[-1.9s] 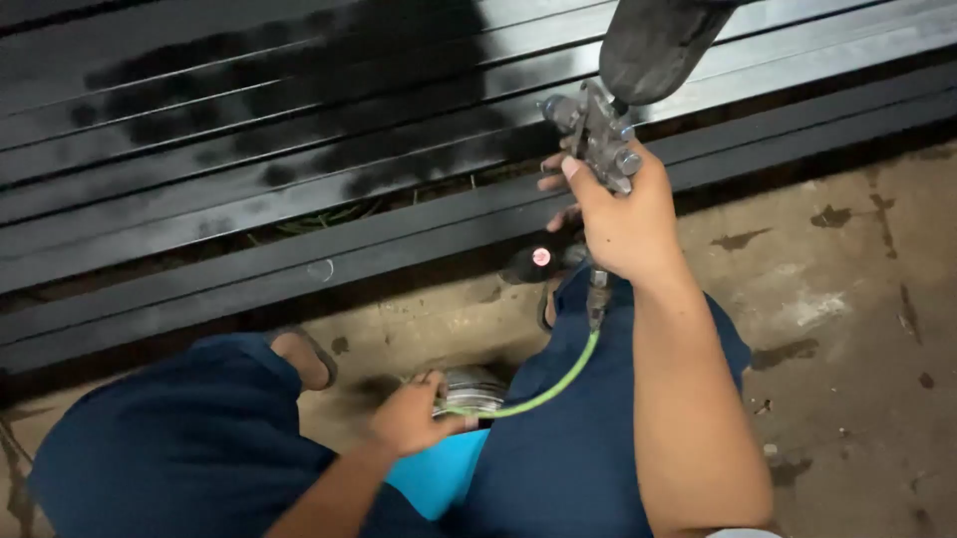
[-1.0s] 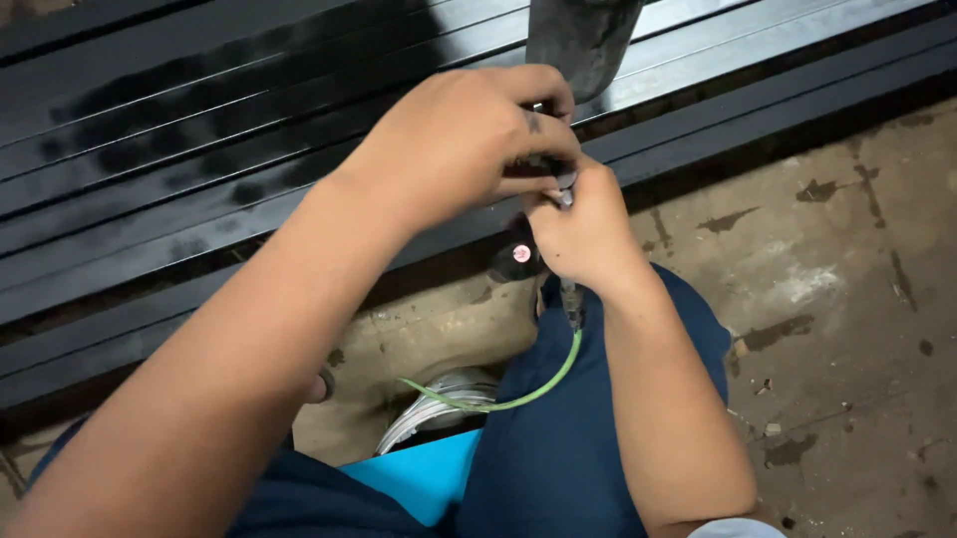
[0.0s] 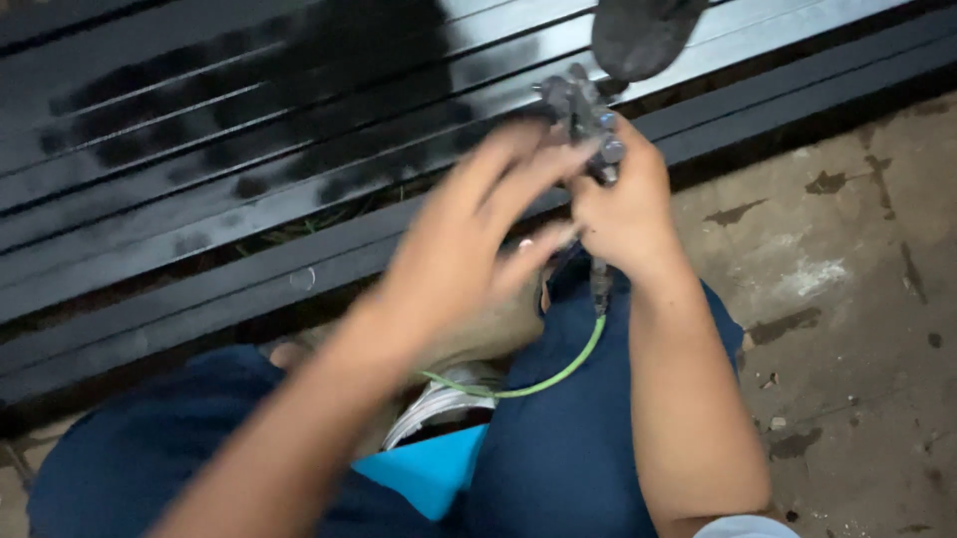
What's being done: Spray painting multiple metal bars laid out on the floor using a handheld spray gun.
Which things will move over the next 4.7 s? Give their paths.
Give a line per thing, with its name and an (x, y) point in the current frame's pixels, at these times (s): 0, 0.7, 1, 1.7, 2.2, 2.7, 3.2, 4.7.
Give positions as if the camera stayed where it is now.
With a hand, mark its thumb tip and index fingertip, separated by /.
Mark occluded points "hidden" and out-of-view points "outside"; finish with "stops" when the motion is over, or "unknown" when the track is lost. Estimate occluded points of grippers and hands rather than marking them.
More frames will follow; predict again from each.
gray spray gun with paint cup and green hose: (589, 117) (585, 120) (589, 117) (587, 115) (589, 116) (591, 116) (614, 103) (549, 131)
left hand: (565, 227)/(578, 153) (472, 401)/(450, 381) (473, 401)/(451, 381) (488, 314)/(498, 304) (563, 251)/(577, 252) (568, 254)/(576, 246) (470, 352)/(465, 340) (469, 388)/(464, 373)
right hand: (584, 168)/(564, 136) (551, 142)/(565, 168) (557, 134)/(568, 154) (550, 130)/(535, 130) (544, 133)/(530, 132) (547, 132)/(533, 130) (581, 117)/(586, 145) (515, 151)/(510, 148)

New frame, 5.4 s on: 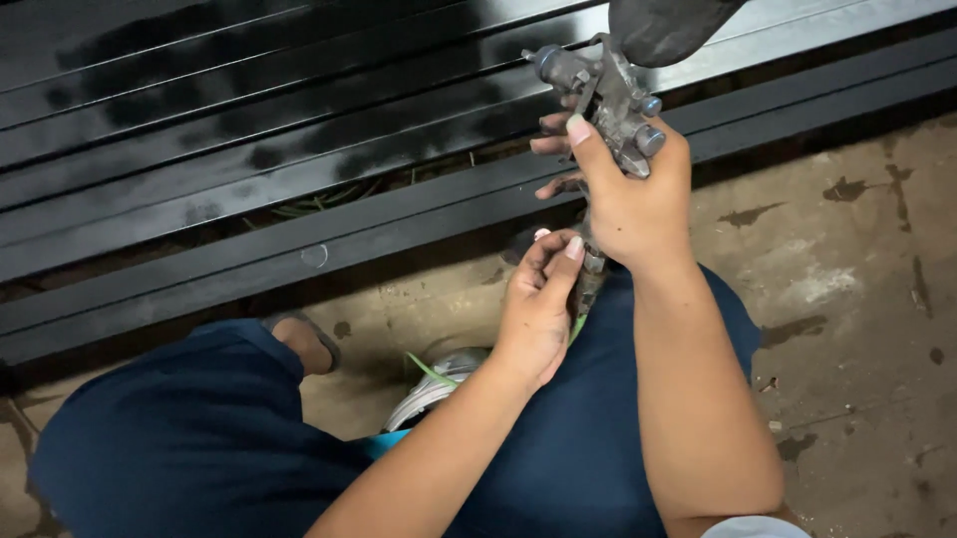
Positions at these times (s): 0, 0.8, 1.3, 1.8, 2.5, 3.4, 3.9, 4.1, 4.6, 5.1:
gray spray gun with paint cup and green hose: (616, 105) (640, 97) (600, 114) (630, 105) (611, 104) (617, 81) (628, 83) (601, 99) (611, 110) (654, 113)
left hand: (574, 247)/(573, 245) (563, 315)/(565, 312) (492, 400)/(475, 376) (492, 396)/(481, 377) stops
right hand: (574, 120)/(562, 112) (603, 109)/(605, 122) (562, 133)/(572, 170) (595, 122)/(599, 146) (577, 121)/(584, 153) (582, 98)/(586, 123) (592, 100)/(600, 124) (565, 118)/(571, 151) (576, 131)/(582, 152) (616, 130)/(620, 154)

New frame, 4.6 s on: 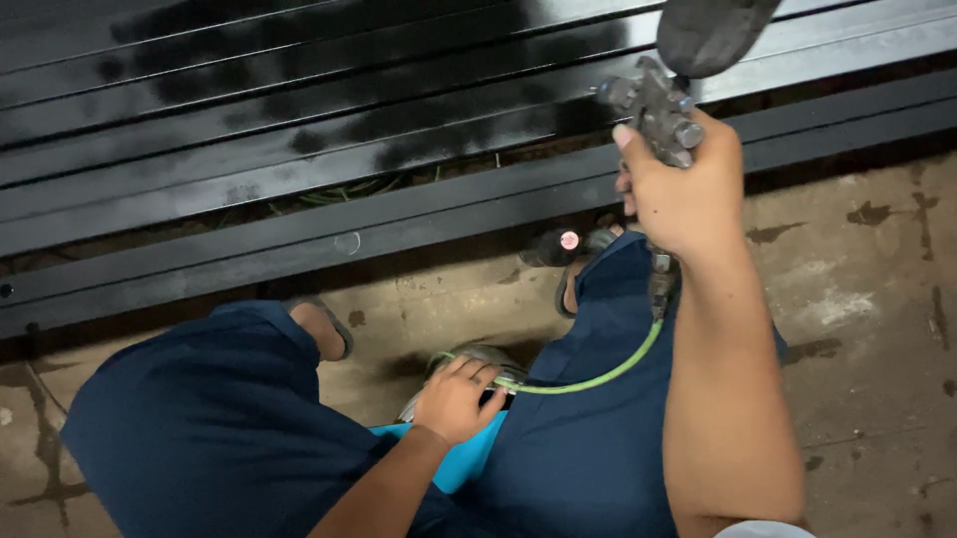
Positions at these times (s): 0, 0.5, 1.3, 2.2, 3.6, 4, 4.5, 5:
gray spray gun with paint cup and green hose: (662, 111) (706, 116) (679, 128) (709, 108) (777, 50) (701, 65) (761, 49) (659, 55)
right hand: (624, 129)/(628, 151) (665, 130)/(667, 154) (638, 148)/(645, 174) (664, 127)/(655, 140) (727, 84)/(747, 117) (658, 99)/(685, 137) (712, 81)/(726, 115) (624, 91)/(655, 111)

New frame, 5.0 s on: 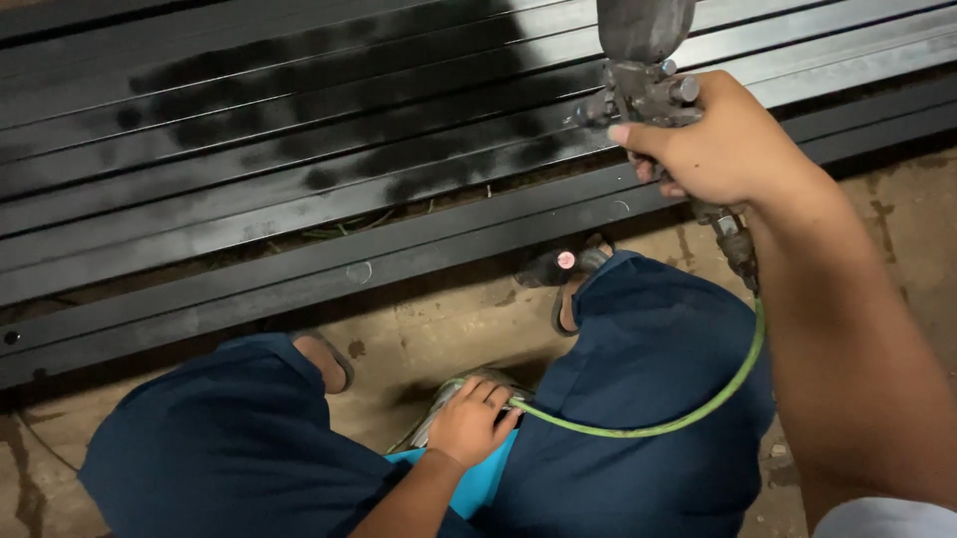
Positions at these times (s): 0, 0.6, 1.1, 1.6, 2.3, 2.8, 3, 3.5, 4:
gray spray gun with paint cup and green hose: (644, 96) (665, 81) (667, 83) (743, 46) (656, 71) (667, 67) (668, 69) (659, 80) (651, 82)
left hand: (518, 411)/(506, 397) (516, 410)/(508, 394) (517, 409)/(506, 396) (507, 404)/(498, 391) (508, 401)/(500, 388) (509, 401)/(500, 388) (508, 401)/(501, 386) (564, 244)/(582, 246) (600, 206)/(611, 213)
right hand: (616, 126)/(644, 143) (635, 110)/(652, 136) (636, 116)/(662, 141) (692, 59)/(689, 44) (616, 90)/(635, 105) (631, 85)/(643, 91) (631, 87)/(648, 95) (619, 88)/(599, 93) (615, 90)/(596, 91)

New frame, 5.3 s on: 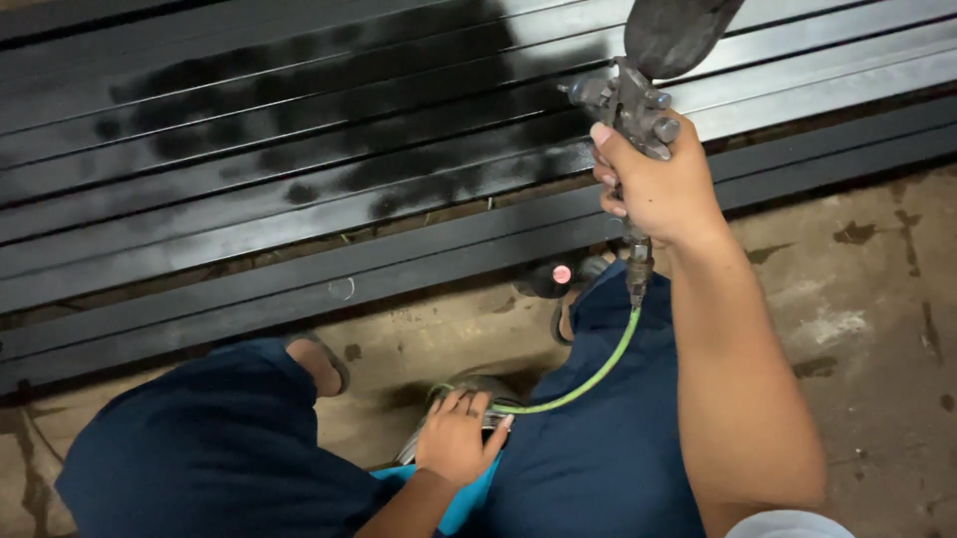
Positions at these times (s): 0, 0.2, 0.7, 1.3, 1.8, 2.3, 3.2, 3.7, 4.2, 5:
gray spray gun with paint cup and green hose: (636, 108) (642, 106) (621, 110) (610, 107) (618, 104) (617, 90) (594, 84) (626, 67) (620, 68) (662, 67)
right hand: (598, 126)/(619, 147) (605, 123)/(621, 139) (588, 126)/(603, 140) (578, 123)/(588, 128) (585, 120)/(592, 128) (581, 108)/(603, 130) (561, 105)/(581, 105) (590, 87)/(609, 93) (582, 87)/(603, 100) (620, 86)/(639, 98)

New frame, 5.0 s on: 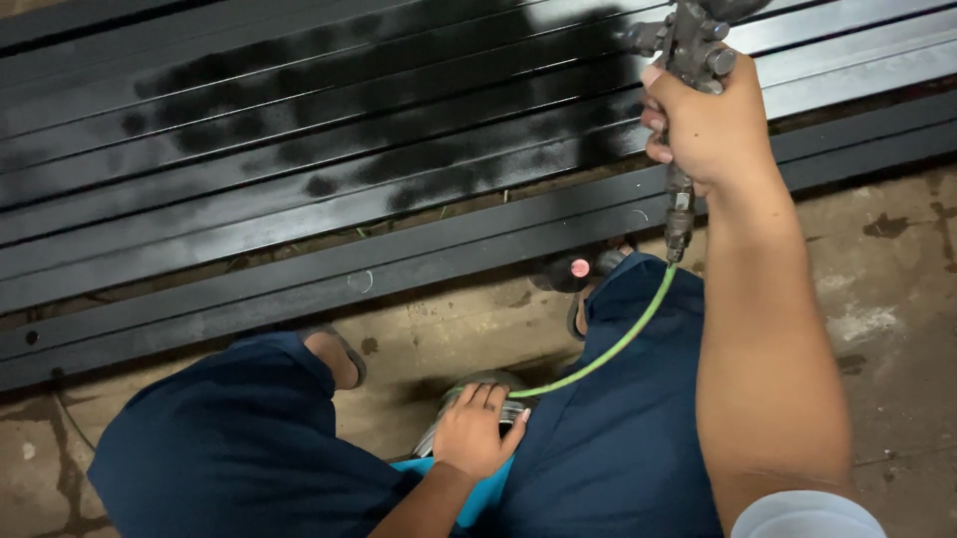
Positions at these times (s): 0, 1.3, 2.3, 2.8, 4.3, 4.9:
gray spray gun with paint cup and green hose: (694, 48) (725, 63) (741, 82) (751, 86) (716, 48) (711, 40)
right hand: (648, 69)/(668, 82) (677, 83)/(702, 106) (691, 106)/(715, 121) (705, 107)/(738, 113) (678, 60)/(673, 44) (666, 54)/(677, 71)

